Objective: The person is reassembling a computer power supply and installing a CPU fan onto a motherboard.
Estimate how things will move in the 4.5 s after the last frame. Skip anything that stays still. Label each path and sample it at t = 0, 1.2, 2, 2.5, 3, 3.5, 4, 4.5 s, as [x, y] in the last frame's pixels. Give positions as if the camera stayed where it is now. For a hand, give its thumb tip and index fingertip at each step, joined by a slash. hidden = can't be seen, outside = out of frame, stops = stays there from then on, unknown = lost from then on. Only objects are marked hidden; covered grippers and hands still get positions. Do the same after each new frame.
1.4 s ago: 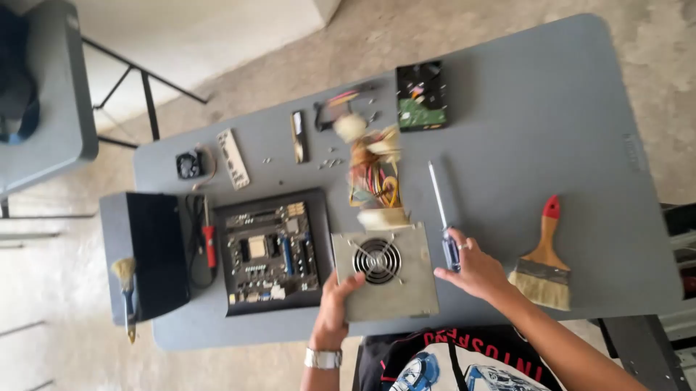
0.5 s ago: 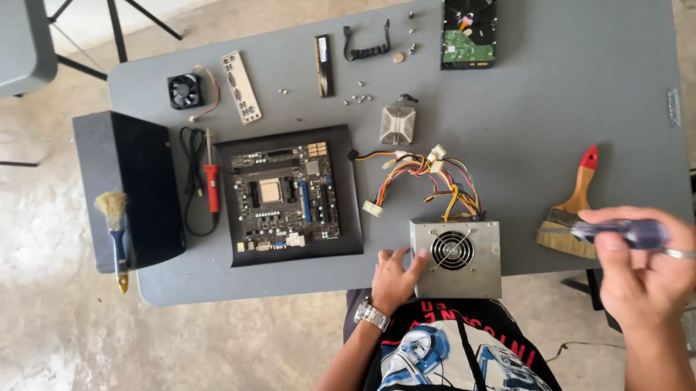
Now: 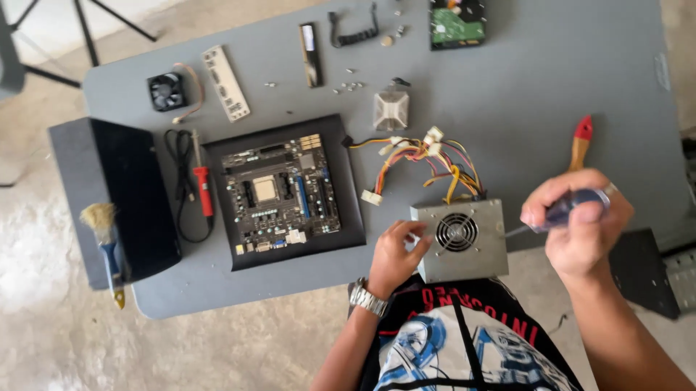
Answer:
screwdriver with clear purple handle: [549, 218] [580, 217] [549, 209] [549, 231] [559, 212] [567, 202] [563, 218] [552, 218]
left hand: [429, 237]/[426, 227] [484, 210]/[484, 206] [483, 212]/[482, 208] [480, 219]/[481, 209] [485, 220]/[487, 217] [484, 214]/[481, 216] [474, 218]/[468, 227] [476, 214]/[460, 221]
right hand: [587, 209]/[550, 199] [629, 224]/[567, 215] [589, 199]/[543, 186] [567, 236]/[524, 231] [556, 205]/[523, 202] [536, 201]/[520, 200] [558, 251]/[531, 220] [565, 252]/[539, 245]

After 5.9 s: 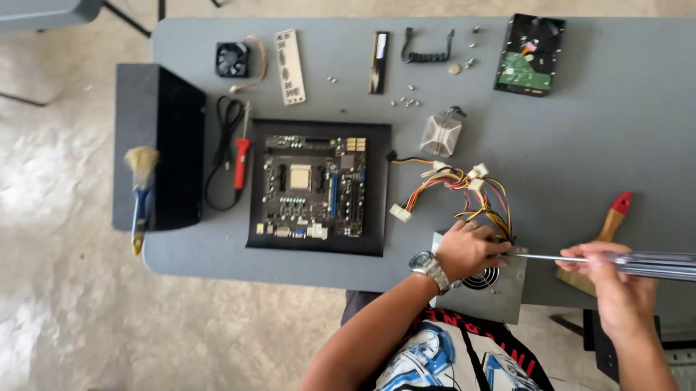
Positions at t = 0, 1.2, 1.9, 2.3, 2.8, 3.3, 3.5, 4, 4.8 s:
screwdriver with clear purple handle: [604, 261] [617, 326] [575, 106] [590, 96] stops
black CPU fan: [232, 60] [234, 55] [459, 94] [518, 135] [650, 120] [492, 113] [482, 129] [472, 133] [477, 130]
silver aluminum heatsink: [440, 135] [440, 135] [440, 135] [440, 135] [458, 128] [473, 133] [464, 132] [474, 130] [477, 130]
left hand: [505, 266]/[509, 246] [251, 72]/[209, 54] [449, 131]/[442, 64] [470, 161]/[494, 95] [452, 156]/[437, 116] [447, 145]/[419, 133] [442, 132]/[432, 128] [461, 163]/[452, 107] [460, 158]/[454, 116]
right hand: [592, 258]/[585, 253] [599, 345]/[621, 368] [541, 128]/[567, 113] [532, 140]/[534, 136] [677, 110]/[660, 101] [497, 102]/[491, 102] [481, 118]/[477, 115] [466, 124]/[468, 120] [495, 152]/[473, 109]

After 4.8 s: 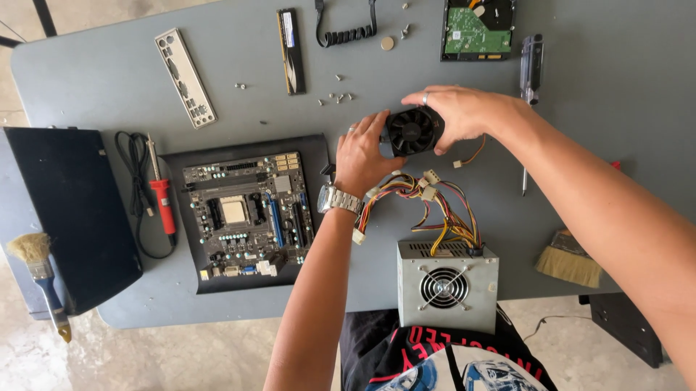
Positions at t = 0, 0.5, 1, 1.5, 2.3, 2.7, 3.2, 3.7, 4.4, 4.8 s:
black CPU fan: [413, 131] [412, 130] [414, 133] [417, 144] [416, 163] [425, 184] [445, 202] [479, 212] [562, 223] [619, 307]
silver aluminum heatsink: [411, 136] [410, 135] [411, 139] [415, 133] [413, 145] [422, 161] [417, 187] [435, 201] [506, 218] [555, 279]
left hand: [403, 164]/[387, 112] [403, 162]/[385, 113] [416, 150]/[376, 105] [415, 162]/[391, 124] [401, 167]/[399, 139] [408, 177]/[401, 154] [359, 175]/[408, 193] [441, 215]/[467, 161] [477, 252]/[492, 129] [481, 380]/[505, 192]
right hand: [439, 157]/[408, 101] [440, 150]/[409, 113] [431, 171]/[408, 96] [424, 166]/[424, 123] [419, 153]/[430, 128] [434, 162]/[450, 141] [448, 184]/[441, 152] [485, 195]/[477, 124] [598, 287]/[595, 149] [637, 353]/[654, 157]

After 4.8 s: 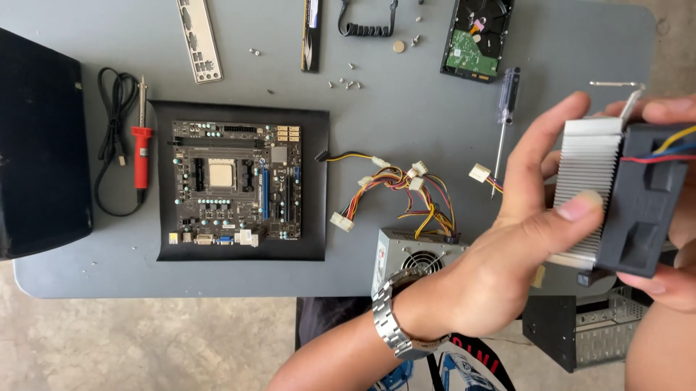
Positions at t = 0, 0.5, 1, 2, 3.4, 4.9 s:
screwdriver with clear purple handle: [502, 129] [502, 129] [502, 129] hidden [568, 137] [540, 325]
black CPU fan: [644, 199] [672, 229] [594, 170] [542, 166] [385, 222] [386, 250]
silver aluminum heatsink: [585, 195] [608, 205] [528, 153] [504, 186] [362, 212] [367, 242]
left hand: [585, 206]/[578, 102] [606, 230]/[611, 115] [570, 168]/[540, 103] [508, 141]/[556, 153] [398, 221]/[371, 211] [408, 272]/[367, 237]
right hand: [630, 266]/[652, 114] [634, 269]/[680, 136] [617, 224]/[611, 113] [555, 168]/[546, 75] [522, 173]/[517, 167] [432, 262]/[444, 266]

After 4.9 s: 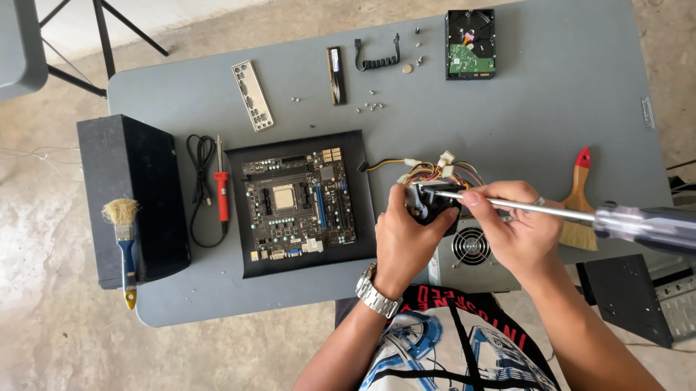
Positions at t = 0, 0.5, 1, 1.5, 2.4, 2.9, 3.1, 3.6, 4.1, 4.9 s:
screwdriver with clear purple handle: [571, 215] [571, 274] [562, 279] [579, 247] [579, 238] [564, 271] [559, 268] [554, 261] [552, 251] [522, 275]
black CPU fan: [434, 202] [417, 195] [415, 207] [412, 213] [416, 204] [396, 198] [397, 200] [402, 204] [398, 199] [403, 199]
silver aluminum heatsink: [416, 199] [397, 184] [389, 201] [386, 206] [399, 190] [371, 195] [372, 196] [386, 186] stops
left hand: [455, 211]/[416, 198] [432, 196]/[404, 192] [425, 206]/[401, 200] [425, 211]/[400, 204] [427, 217]/[393, 201] [402, 192]/[378, 198] [406, 196]/[378, 203] [413, 201]/[389, 201] [412, 196]/[382, 191] [405, 193]/[386, 179]
right hand: [472, 194]/[483, 194] [498, 207]/[505, 206] [481, 215]/[484, 199] [482, 210]/[486, 199] [484, 191]/[486, 212] [471, 230]/[466, 216] [464, 235]/[460, 223] [461, 234]/[458, 230] [456, 219]/[458, 240] [429, 253]/[426, 241]

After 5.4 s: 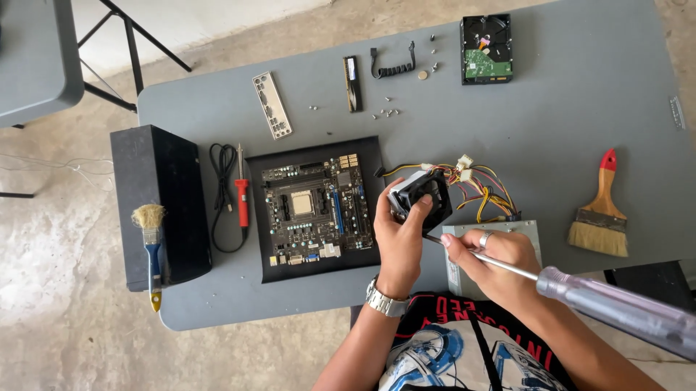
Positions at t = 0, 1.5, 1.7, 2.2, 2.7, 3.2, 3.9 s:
screwdriver with clear purple handle: [542, 280] [528, 146] stops
black CPU fan: [422, 200] [379, 239] [379, 239] [360, 230] [374, 236] [376, 227] [378, 229]
silver aluminum heatsink: [405, 187] [363, 240] [363, 242] [344, 234] [357, 236] [373, 250] [382, 248]
left hand: [426, 197]/[400, 180] [368, 232]/[354, 223] [366, 232]/[348, 221] [348, 230]/[332, 219] [355, 232]/[356, 218] [347, 223]/[376, 221] [376, 227]/[381, 221]
right hand: [447, 239]/[457, 259] [406, 239]/[404, 231] [403, 241]/[404, 229] [382, 235]/[389, 218] [377, 261]/[352, 201] [375, 253]/[367, 213] [389, 249]/[375, 194]

